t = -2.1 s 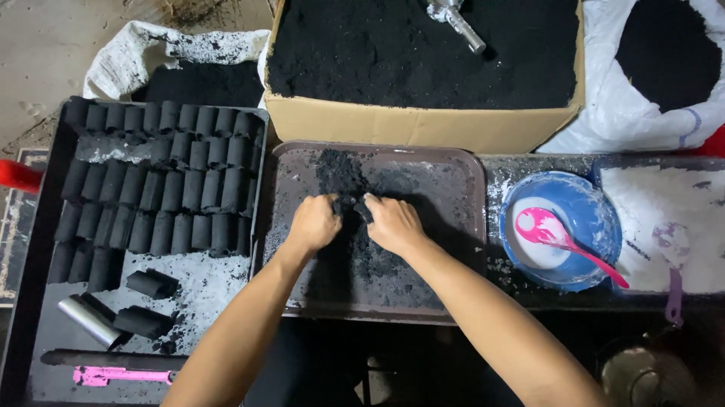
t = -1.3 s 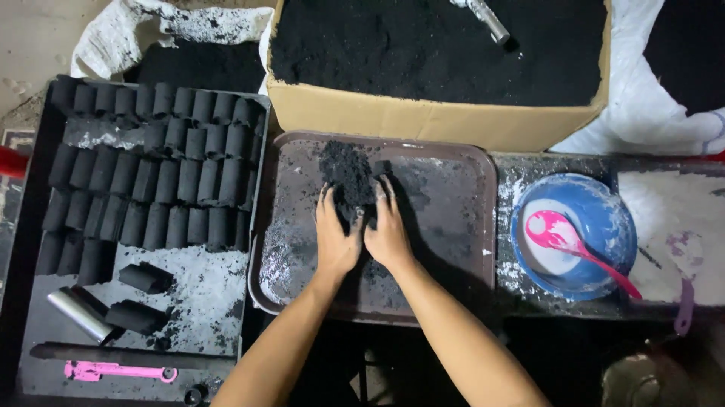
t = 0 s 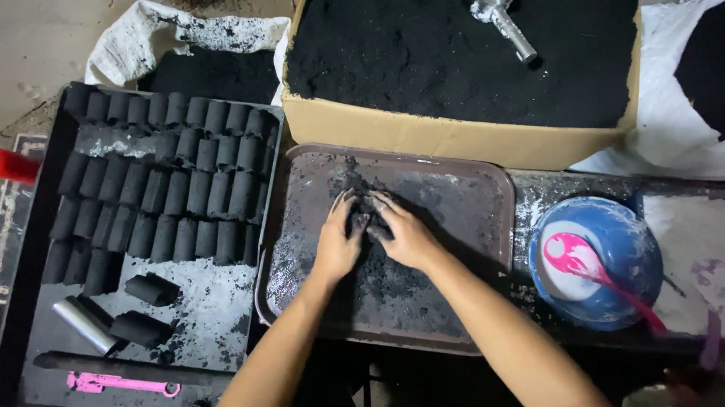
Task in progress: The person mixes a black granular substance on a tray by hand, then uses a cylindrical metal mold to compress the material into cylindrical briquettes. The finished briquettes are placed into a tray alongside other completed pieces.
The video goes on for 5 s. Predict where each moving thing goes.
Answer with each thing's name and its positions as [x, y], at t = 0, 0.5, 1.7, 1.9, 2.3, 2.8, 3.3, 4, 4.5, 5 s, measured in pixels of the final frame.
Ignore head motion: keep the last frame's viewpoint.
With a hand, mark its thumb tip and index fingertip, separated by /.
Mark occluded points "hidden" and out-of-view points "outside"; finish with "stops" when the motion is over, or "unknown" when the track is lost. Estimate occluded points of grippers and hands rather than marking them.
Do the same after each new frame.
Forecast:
pile of black granular mixture: [365, 220] [367, 231] [359, 247] stops
black cylindrical briquette: [151, 289] [151, 289] [151, 289] [151, 289] [148, 293] [162, 278] [146, 273] [112, 275] [107, 267] [92, 280]
left hand: [364, 211]/[358, 193] [337, 254]/[318, 228] [323, 324]/[298, 286] [296, 345]/[279, 306] [138, 346]/[131, 329] [125, 327]/[153, 296] [123, 333]/[143, 303] [89, 309]/[82, 281] [100, 294]/[78, 269] [90, 311]/[38, 270]
right hand: [368, 229]/[369, 202] [396, 247]/[405, 222] [401, 301]/[408, 291] [409, 312]/[426, 285] [420, 344]/[432, 318] [423, 341]/[433, 316] [424, 334]/[434, 313] stops

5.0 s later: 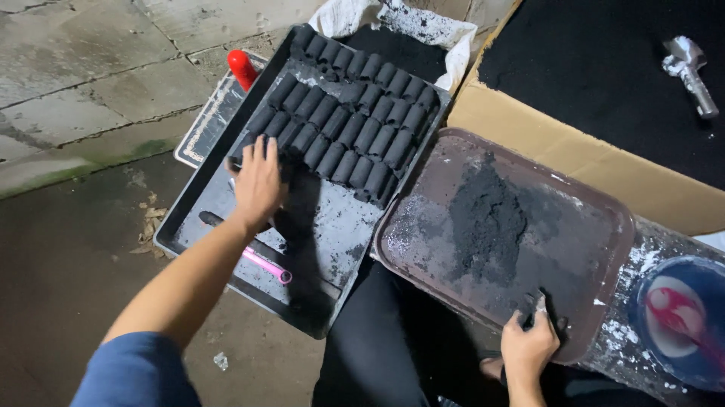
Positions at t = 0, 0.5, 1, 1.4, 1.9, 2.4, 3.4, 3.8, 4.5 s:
black cylindrical briquette: [277, 219] [277, 219] [283, 221] [284, 220] [281, 206] [292, 189] [297, 182] stops
left hand: [281, 184]/[271, 139] [233, 215]/[257, 193] [263, 241]/[292, 222] [266, 236]/[295, 218] [275, 214]/[288, 199] [293, 203]/[290, 188] [295, 201]/[295, 185] [265, 253]/[267, 232] [279, 255]/[290, 250]

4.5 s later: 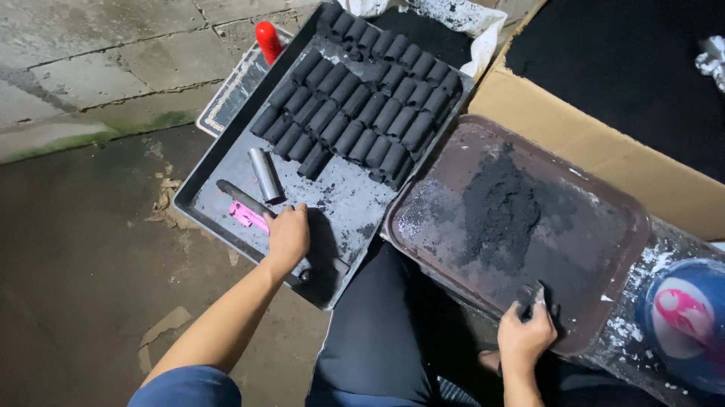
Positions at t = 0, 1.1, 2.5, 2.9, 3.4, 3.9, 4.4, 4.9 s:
left hand: [292, 224]/[303, 221] [312, 231]/[329, 215] [516, 235]/[517, 168] [499, 212]/[516, 177] [488, 249]/[518, 191] [500, 199]/[523, 180] [493, 233]/[508, 176] [535, 174]/[530, 156]
right hand: [524, 304]/[539, 290] [532, 300]/[546, 287] [539, 220]/[562, 205] [518, 213]/[517, 189] [520, 245]/[524, 207] [533, 219]/[528, 195] [514, 197]/[510, 178] [549, 199]/[557, 205]

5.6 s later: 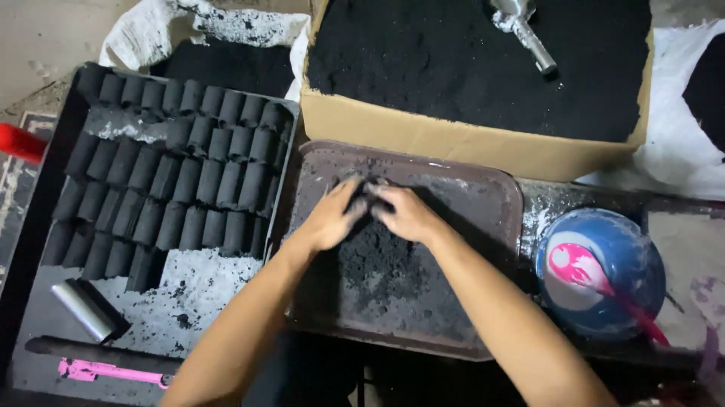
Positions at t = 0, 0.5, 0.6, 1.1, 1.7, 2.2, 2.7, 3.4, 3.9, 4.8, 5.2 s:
cylindrical metal mold: [83, 311] [83, 311] [83, 311] [83, 311] [83, 311] [83, 311] [83, 311] [83, 308] [67, 319] [86, 349] [292, 302]
long dark rod: [108, 355] [108, 355] [108, 355] [108, 355] [108, 355] [108, 355] [108, 355] [108, 355] [129, 375] [337, 281] [479, 257]
short dark plunger: [102, 306] [102, 306] [102, 306] [102, 306] [102, 306] [102, 306] [102, 306] [61, 318] [28, 313] outside [250, 333]
left hand: [369, 199]/[365, 181] [363, 245]/[371, 200] [377, 233]/[374, 197] [368, 263]/[377, 223] [350, 226]/[354, 203] [354, 249]/[353, 232] [341, 285]/[347, 256] [53, 337]/[32, 330] [19, 330]/[1, 318] outside [273, 360]/[261, 336]
right hand: [373, 209]/[367, 197] [394, 241]/[375, 211] [397, 232]/[375, 204] [386, 247]/[377, 213] [392, 223]/[401, 206] [405, 240]/[413, 235] [395, 298]/[411, 254] [186, 387]/[174, 369] [148, 404]/[148, 378] [377, 377]/[380, 341] [484, 348]/[492, 335]

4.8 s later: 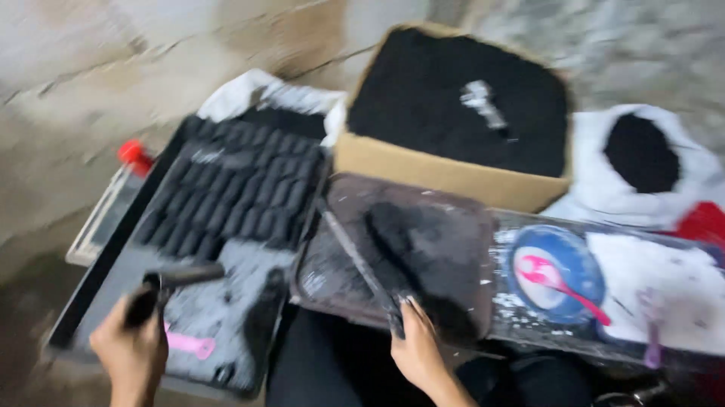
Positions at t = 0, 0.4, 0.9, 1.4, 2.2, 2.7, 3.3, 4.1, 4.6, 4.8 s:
pile of black granular mixture: [391, 234] [391, 234] [391, 234] [391, 234] [404, 220] [404, 222] [403, 223] [404, 218] [398, 221] [404, 219]
cylindrical metal mold: [190, 275] [334, 267] [394, 277] [439, 274] [457, 243] stops
long dark rod: [362, 268] [485, 267] [504, 257] [490, 246] stops
short dark plunger: [142, 304] [305, 284] [390, 284] [442, 280] [392, 217] [391, 227] [385, 217] [382, 212] stops
left hand: [160, 298]/[153, 290] [322, 289]/[315, 272] [410, 289]/[413, 282] [450, 294]/[463, 277] [419, 240]/[404, 213] [415, 249]/[403, 224] [411, 238]/[397, 213] [403, 250]/[418, 218] [381, 237]/[395, 226] [390, 234]/[403, 223]
right hand: [395, 324]/[398, 296] [482, 320]/[488, 312] [489, 311]/[505, 300] [456, 303]/[460, 273] [454, 254]/[465, 245] [453, 253]/[466, 241] stops

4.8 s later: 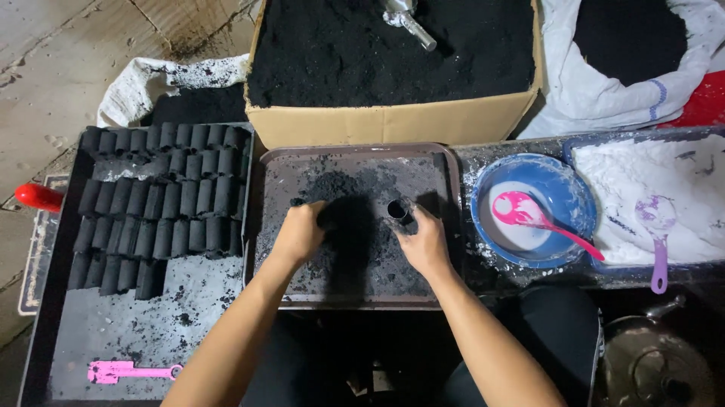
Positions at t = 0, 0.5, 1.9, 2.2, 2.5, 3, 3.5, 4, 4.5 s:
left hand: [319, 227]/[332, 210] [334, 225]/[351, 206] [386, 209]/[399, 203] [385, 222]/[390, 216] [343, 206]/[350, 177] [329, 222]/[338, 205] [342, 210]/[360, 197] [378, 203]/[397, 196] [385, 204]/[398, 200]

